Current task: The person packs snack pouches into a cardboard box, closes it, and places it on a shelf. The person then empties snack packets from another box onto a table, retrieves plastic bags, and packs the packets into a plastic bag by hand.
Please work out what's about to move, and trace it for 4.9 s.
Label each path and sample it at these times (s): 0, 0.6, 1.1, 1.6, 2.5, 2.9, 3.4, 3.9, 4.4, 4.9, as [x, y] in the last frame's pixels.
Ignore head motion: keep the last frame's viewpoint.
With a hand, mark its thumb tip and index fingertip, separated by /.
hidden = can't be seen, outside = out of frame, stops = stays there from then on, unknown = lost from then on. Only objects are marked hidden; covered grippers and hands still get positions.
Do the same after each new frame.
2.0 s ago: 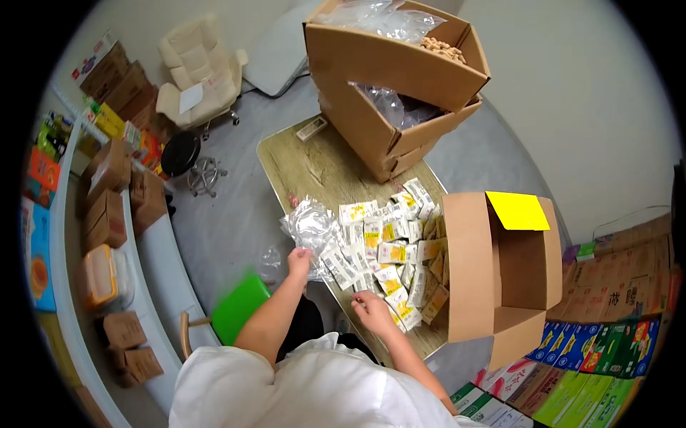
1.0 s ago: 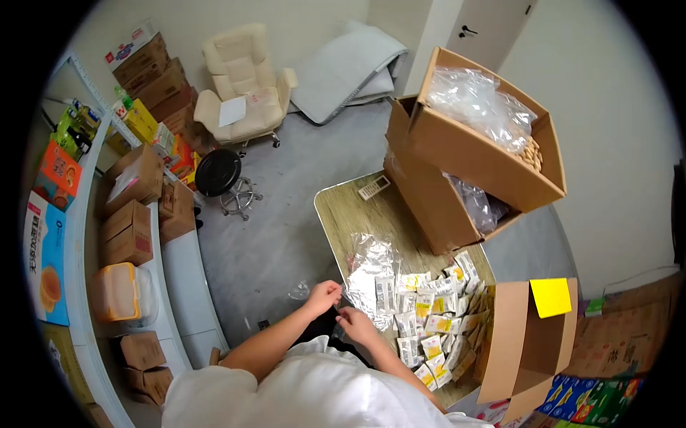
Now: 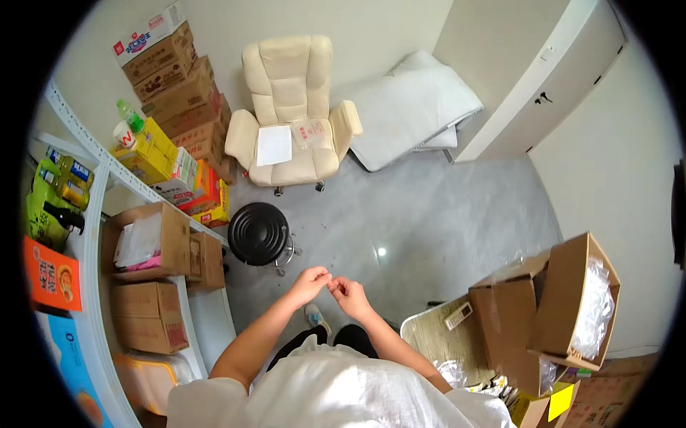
clear bag with red print: [311, 134] [311, 134] [311, 134] [310, 136] [282, 107] [223, 169] [221, 311] [221, 371] [172, 358] [175, 371]
thin bunch of large clear zip bags: [311, 134] [311, 134] [311, 134] [309, 132] [273, 102] [213, 165] [217, 325] [222, 390] [228, 399] [235, 415]
left hand: [330, 279]/[330, 285] [294, 167]/[295, 170] [312, 112]/[313, 112] [302, 127]/[305, 128] [269, 105]/[273, 107] [210, 204]/[210, 189] [238, 340]/[226, 330] [243, 389]/[230, 378] [246, 404]/[238, 393] [254, 419]/[247, 410]
right hand: [331, 287]/[332, 287] [307, 160]/[308, 163] [321, 137]/[323, 139] [312, 140]/[317, 145] [296, 115]/[287, 113] [240, 154]/[225, 152] [218, 275]/[179, 247] [230, 344]/[219, 370] [160, 344]/[169, 351] [163, 364]/[165, 367]

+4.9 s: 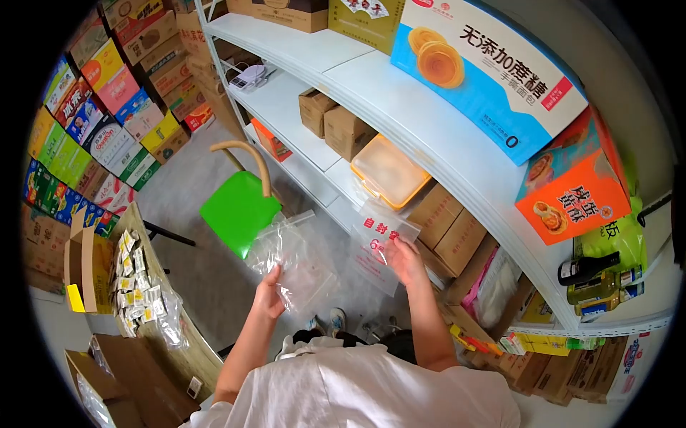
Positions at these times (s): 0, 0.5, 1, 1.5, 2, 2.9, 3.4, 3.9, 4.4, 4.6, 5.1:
clear bag with red print: [381, 246] [377, 203] [387, 185] [395, 171] [402, 158] stops
thin bunch of large clear zip bags: [293, 262] [286, 230] [298, 205] [290, 200] [249, 210] [230, 211] [232, 215] [234, 219] [227, 247] [212, 271] [190, 336]
left hand: [277, 265]/[291, 261] [269, 230]/[283, 226] [279, 206]/[293, 202] [271, 201]/[285, 195] [229, 215]/[243, 204] [214, 216]/[224, 207] unknown
right hand: [397, 240]/[394, 238] [392, 203]/[388, 197] [437, 152]/[435, 150] [405, 180]/[411, 176] [340, 158]/[342, 155] [327, 164]/[327, 162] [325, 165]/[326, 164] [289, 154]/[291, 153] [221, 229]/[186, 216] [195, 253]/[188, 252] [162, 340]/[157, 341]

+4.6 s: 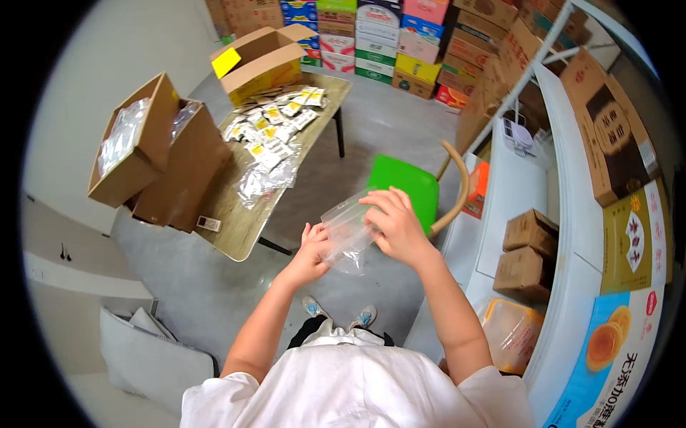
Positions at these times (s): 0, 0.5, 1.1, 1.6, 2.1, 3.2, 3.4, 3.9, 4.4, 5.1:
thin bunch of large clear zip bags: [349, 230] [276, 228] [220, 264] [181, 297] [161, 297] [203, 414] [213, 418] [226, 421] [226, 421] hidden
left hand: [337, 258]/[348, 241] [245, 259]/[245, 234] [180, 281]/[183, 270] [168, 329]/[151, 333] [183, 377]/[178, 383] outside outside outside outside [380, 408]/[390, 410]
right hand: [373, 230]/[372, 224] [253, 221]/[249, 218] [182, 250]/[176, 247] [153, 276]/[151, 277] [136, 288]/[136, 290] [182, 414]/[181, 412] [196, 419]/[198, 414] outside outside outside

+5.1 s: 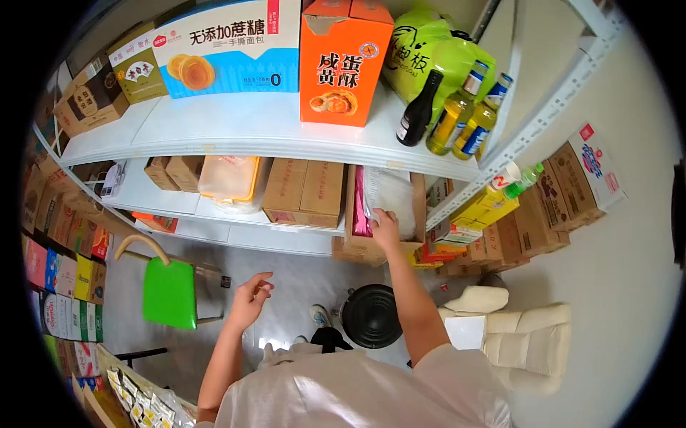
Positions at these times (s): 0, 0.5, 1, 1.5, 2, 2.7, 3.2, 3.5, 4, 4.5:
thick stack of clear zip bags: [389, 200] [391, 205] [403, 206] [219, 271] [149, 361] [185, 412] outside stops
left hand: [267, 286]/[271, 275] [251, 272]/[253, 263] [260, 260]/[263, 251] [180, 289]/[205, 271] [149, 373]/[146, 364] outside outside [192, 420]/[190, 424] [184, 375]/[186, 377] [209, 342]/[210, 343]
right hand: [373, 221]/[375, 210] [376, 210]/[383, 202] [409, 202]/[402, 188] [235, 261]/[215, 224] [155, 355]/[138, 351] [163, 408]/[157, 406] [164, 396]/[166, 396] [147, 376]/[149, 378] [168, 336]/[169, 337] [231, 321]/[231, 321]

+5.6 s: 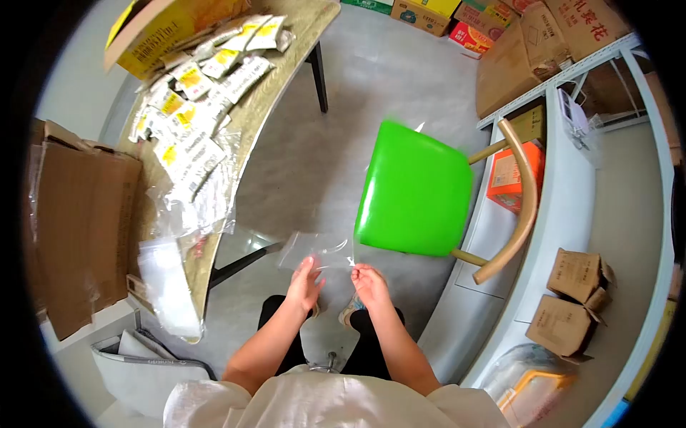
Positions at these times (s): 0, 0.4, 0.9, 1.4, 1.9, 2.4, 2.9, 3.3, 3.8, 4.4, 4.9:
single clear zip bag: [317, 251] [326, 239] [293, 282] [118, 158] [94, 153] [126, 107] [104, 153] [96, 194] [172, 186] hidden hidden
left hand: [310, 257]/[313, 258] [276, 283]/[295, 264] [203, 405]/[221, 348] [45, 241]/[68, 188] [54, 196]/[64, 168] [89, 136]/[101, 115] [68, 194]/[80, 187] [97, 169]/[72, 152] [194, 169]/[147, 179] unknown
right hand: [361, 270]/[359, 267] [404, 315]/[406, 307] [435, 393]/[457, 360] [159, 213]/[160, 124] [101, 154]/[103, 86] [158, 69]/[144, 55] [128, 59]/[122, 52] [120, 92]/[126, 113] [176, 149]/[174, 150] unknown

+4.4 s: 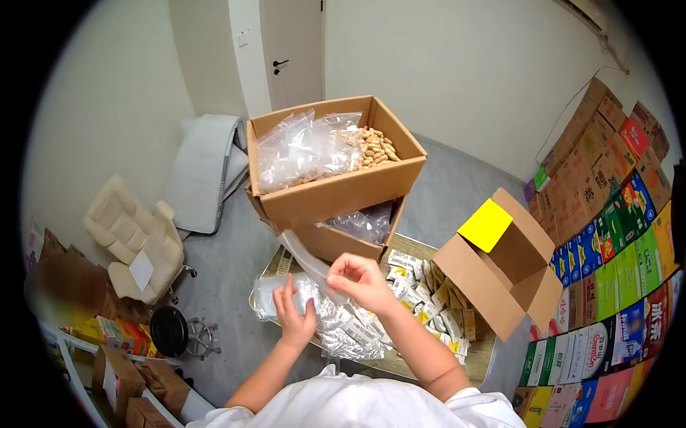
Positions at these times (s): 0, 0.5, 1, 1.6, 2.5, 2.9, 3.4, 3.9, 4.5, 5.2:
single clear zip bag: [308, 264] [266, 187] [292, 75] [429, 207] [434, 249] [348, 166] [331, 131] [334, 149] [334, 149] hidden
single clear zip bag: hidden [321, 142] [387, 129] [444, 200] [444, 244] [354, 165] [335, 128] [339, 148] [339, 148] hidden
left hand: [317, 305]/[289, 277] [235, 214]/[228, 187] [271, 118]/[280, 78] [393, 236]/[399, 227] [403, 274]/[416, 273] [328, 160]/[342, 150] [310, 136]/[309, 131] [374, 263]/[374, 245] [356, 335]/[352, 316] [344, 324]/[347, 313]
right hand: [329, 280]/[333, 279] [322, 165]/[323, 164] [407, 146]/[404, 139] [470, 243]/[473, 234] [467, 297]/[473, 285] [450, 299]/[465, 269] [445, 316]/[455, 295] [459, 316]/[457, 309] [430, 324]/[428, 322] [380, 337]/[379, 332]

